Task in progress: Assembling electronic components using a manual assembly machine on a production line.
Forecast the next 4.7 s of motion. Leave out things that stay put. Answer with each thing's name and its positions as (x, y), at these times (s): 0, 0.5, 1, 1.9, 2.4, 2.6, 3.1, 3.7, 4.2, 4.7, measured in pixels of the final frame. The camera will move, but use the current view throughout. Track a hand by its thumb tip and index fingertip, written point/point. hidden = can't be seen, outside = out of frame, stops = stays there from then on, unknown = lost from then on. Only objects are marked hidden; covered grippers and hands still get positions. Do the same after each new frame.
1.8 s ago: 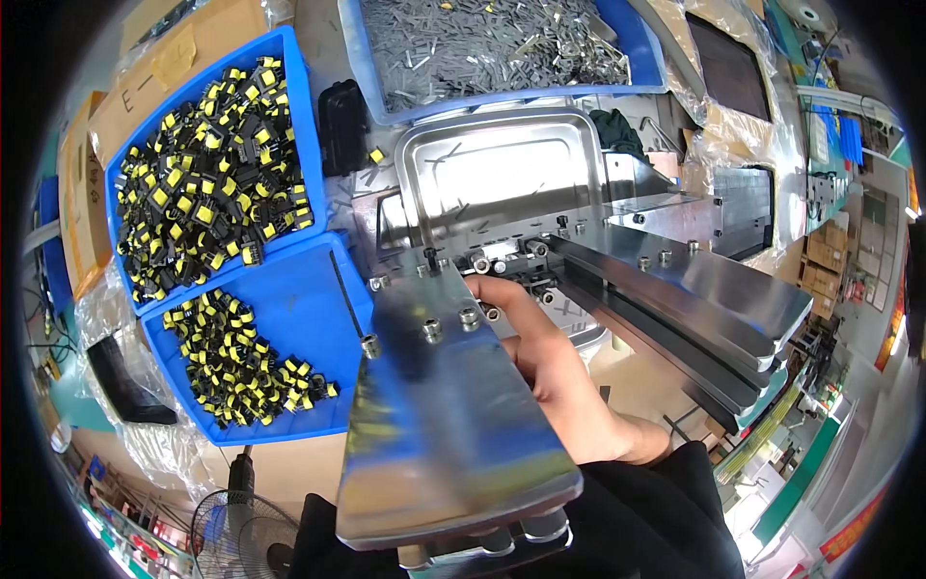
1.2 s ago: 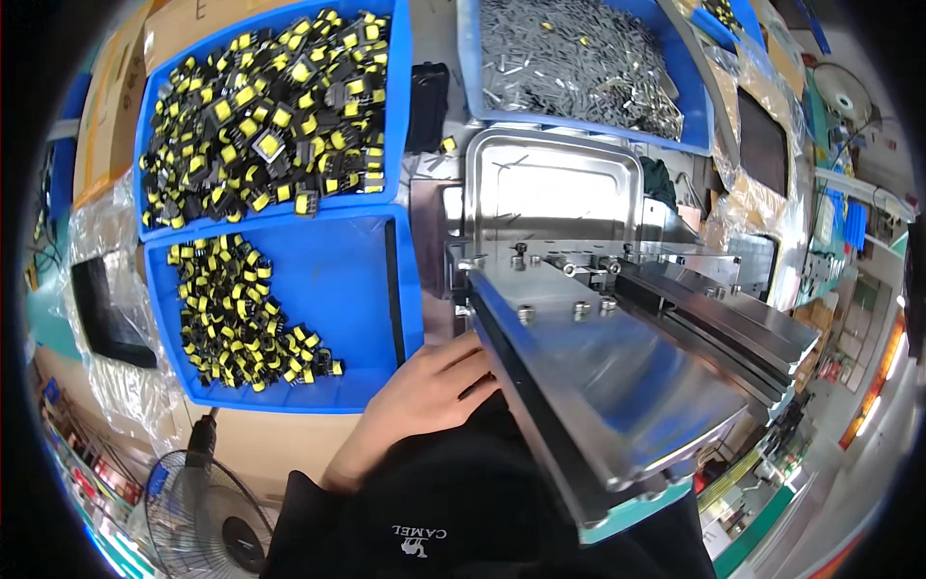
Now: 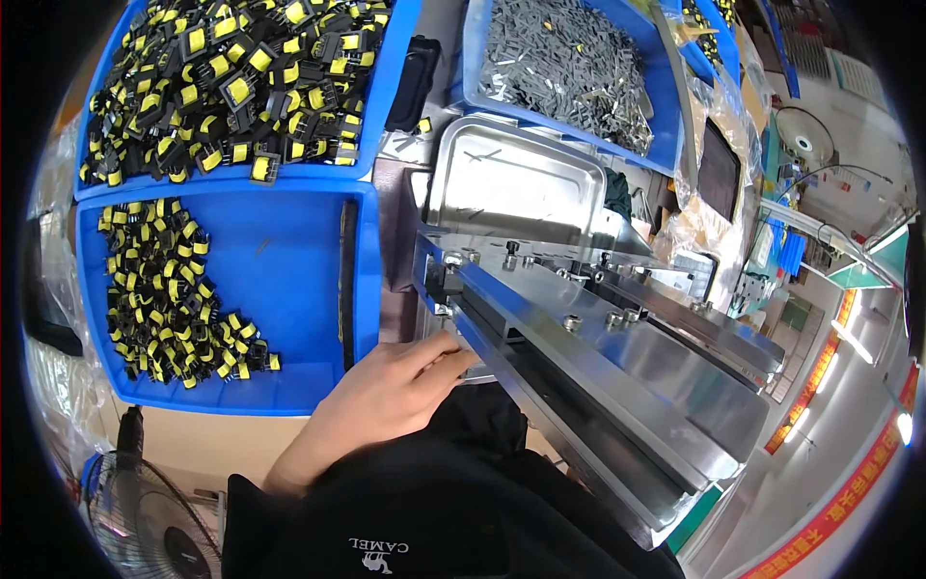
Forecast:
small black and yellow transformer: hidden hidden hidden hidden hidden hidden (172, 396) (360, 352) (416, 359) (513, 370)
left hand: (448, 383)/(468, 361) (438, 383)/(448, 368) (421, 391)/(430, 375) (130, 221)/(100, 173) (142, 304)/(128, 285) (143, 329)/(131, 311) (166, 411)/(147, 358) (355, 365)/(347, 321) (389, 373)/(402, 339) (499, 384)/(513, 345)
right hand: (575, 333)/(500, 283) (536, 360)/(510, 291) (524, 385)/(542, 307) (594, 407)/(622, 381) (619, 391)/(646, 373) (615, 378)/(643, 359) (605, 358)/(657, 332) (575, 344)/(608, 313) (580, 344)/(634, 314) (576, 360)/(627, 354)

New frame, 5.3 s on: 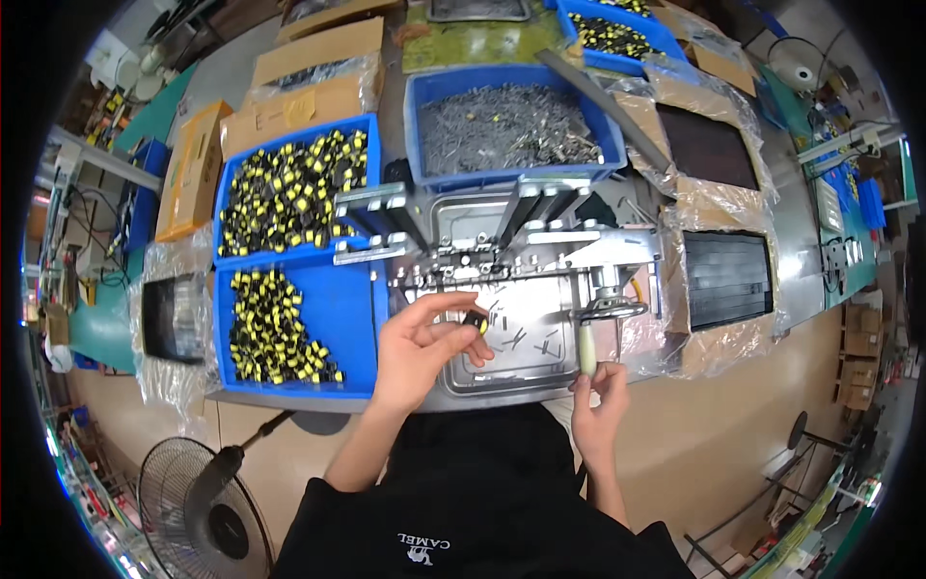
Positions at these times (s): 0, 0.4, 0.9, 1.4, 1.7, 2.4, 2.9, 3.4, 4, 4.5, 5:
small black and yellow transformer: (476, 321) (479, 293) hidden hidden hidden hidden hidden hidden hidden hidden hidden
metal handwheel with pale crank handle: (611, 310) (607, 309) (602, 312) (606, 305) (604, 312) (612, 331) (607, 328) (608, 328) (606, 328) (607, 321) (604, 317)
left hand: (469, 330)/(468, 299) (471, 306)/(474, 297) (460, 285)/(461, 275) (452, 276)/(458, 267) (453, 274)/(458, 261) (445, 296)/(453, 278) (447, 292)/(455, 280) (434, 312)/(446, 293) (436, 308)/(447, 281) (443, 286)/(454, 270) (446, 278)/(454, 270)
right hand: (585, 376)/(595, 380) (577, 373)/(590, 376) (577, 375)/(590, 379) (589, 371)/(600, 372) (586, 380)/(598, 382) (631, 382)/(641, 389) (582, 384)/(592, 388) (585, 387)/(594, 391) (618, 369)/(627, 378) (586, 372)/(596, 378) (608, 371)/(615, 378)

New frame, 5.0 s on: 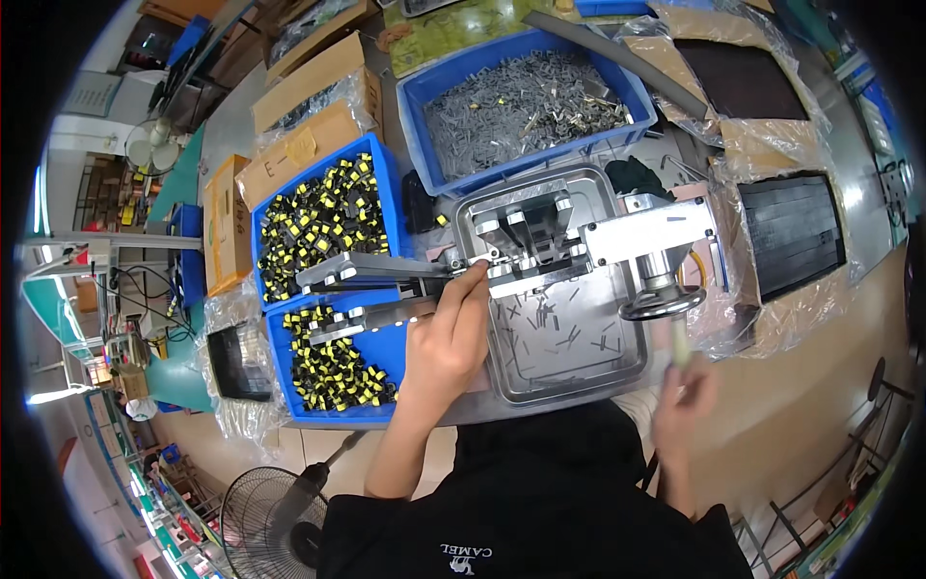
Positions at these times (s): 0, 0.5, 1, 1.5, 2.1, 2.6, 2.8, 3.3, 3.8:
left hand: (473, 296)/(479, 287) (468, 296)/(477, 283) (470, 290)/(476, 281) (470, 293)/(477, 282) (485, 297)/(491, 275) (498, 302)/(499, 270) (505, 301)/(495, 262) (514, 296)/(503, 263) (517, 384)/(529, 358)
right hand: (670, 364)/(679, 373) (677, 348)/(688, 356) (640, 359)/(650, 368) (670, 356)/(682, 371) (687, 337)/(691, 348) (651, 347)/(663, 357) (650, 350)/(666, 347) (654, 337)/(650, 284) (648, 338)/(648, 291)

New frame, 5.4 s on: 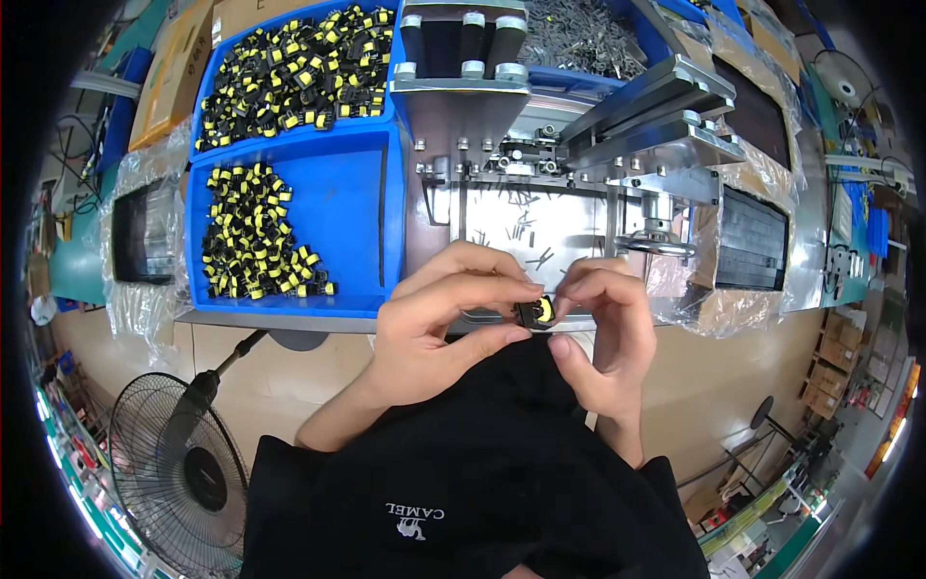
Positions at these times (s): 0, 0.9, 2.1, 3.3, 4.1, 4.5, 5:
small black and yellow transformer: hidden hidden hidden hidden (305, 216) (438, 251) (522, 185)
left hand: (516, 335)/(528, 289) (510, 302)/(527, 273) (212, 116)/(203, 96) (243, 205)/(234, 195) (289, 226)/(303, 198) (420, 255)/(427, 244) (502, 209)/(507, 198)
right hand: (547, 337)/(575, 292) (546, 310)/(554, 280) (634, 301)/(643, 282) (615, 308)/(628, 312) (611, 310)/(623, 322) (612, 310)/(626, 326) (619, 316)/(634, 330)

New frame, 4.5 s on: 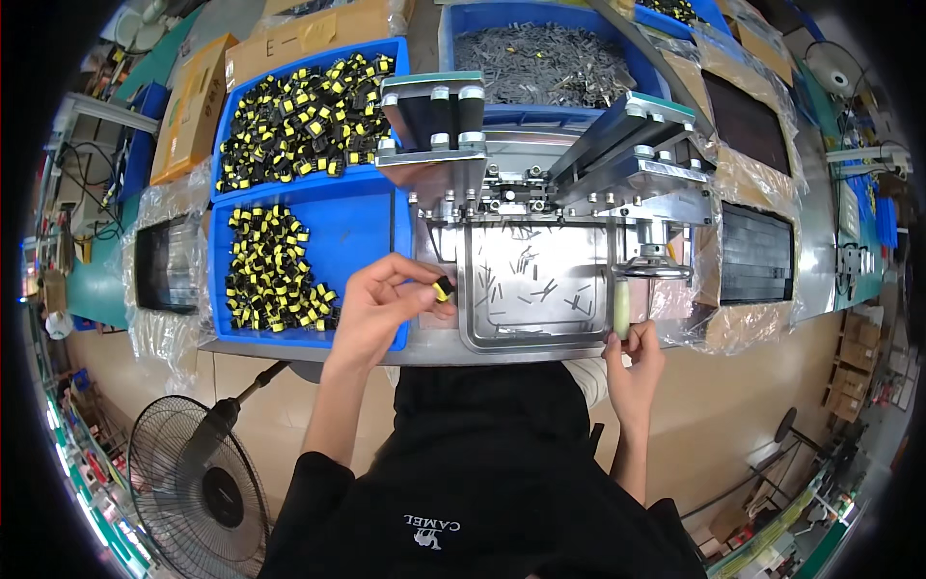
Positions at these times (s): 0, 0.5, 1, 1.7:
small black and yellow transformer: (443, 288) (513, 224) hidden hidden
left hand: (426, 292)/(432, 281) (497, 247)/(501, 237) (493, 207)/(500, 198) (486, 207)/(499, 195)
right hand: (616, 335)/(630, 349) (622, 341)/(637, 353) (621, 341)/(635, 354) (650, 327)/(658, 340)

